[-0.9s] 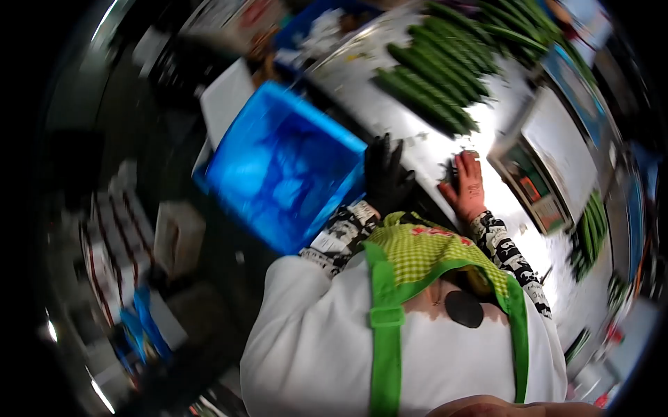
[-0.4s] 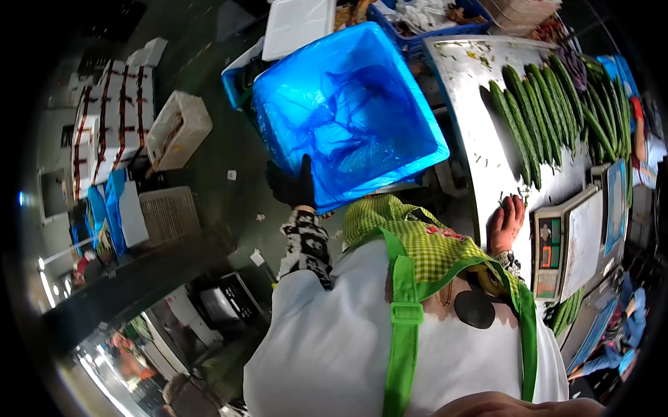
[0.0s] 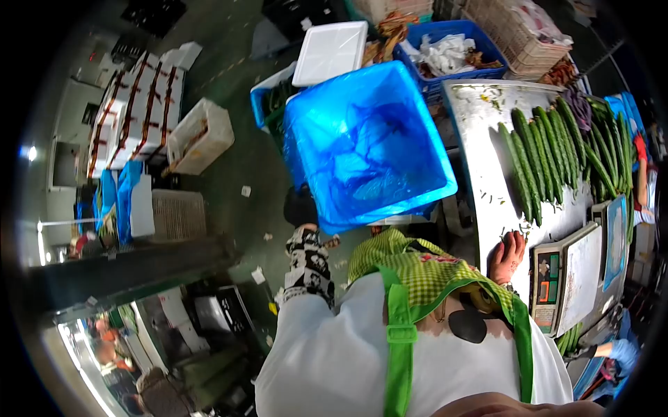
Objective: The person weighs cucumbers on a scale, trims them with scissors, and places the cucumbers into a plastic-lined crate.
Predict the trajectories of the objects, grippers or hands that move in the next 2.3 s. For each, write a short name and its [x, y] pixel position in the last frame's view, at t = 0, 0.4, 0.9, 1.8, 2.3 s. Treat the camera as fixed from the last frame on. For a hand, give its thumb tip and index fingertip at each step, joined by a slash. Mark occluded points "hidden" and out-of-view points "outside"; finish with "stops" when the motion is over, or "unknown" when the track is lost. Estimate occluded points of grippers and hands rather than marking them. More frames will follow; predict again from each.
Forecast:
blue plastic crate liner: [367, 148] [402, 148] [400, 162] [378, 131] [383, 135]
left hand: [305, 184]/[299, 187] [397, 176]/[400, 182] [424, 205]/[421, 207] [350, 198]/[338, 189] [344, 201]/[324, 195]
right hand: [502, 245]/[511, 233] [501, 244]/[511, 232] [452, 215]/[463, 182] [361, 191]/[359, 187] [361, 192]/[360, 188]

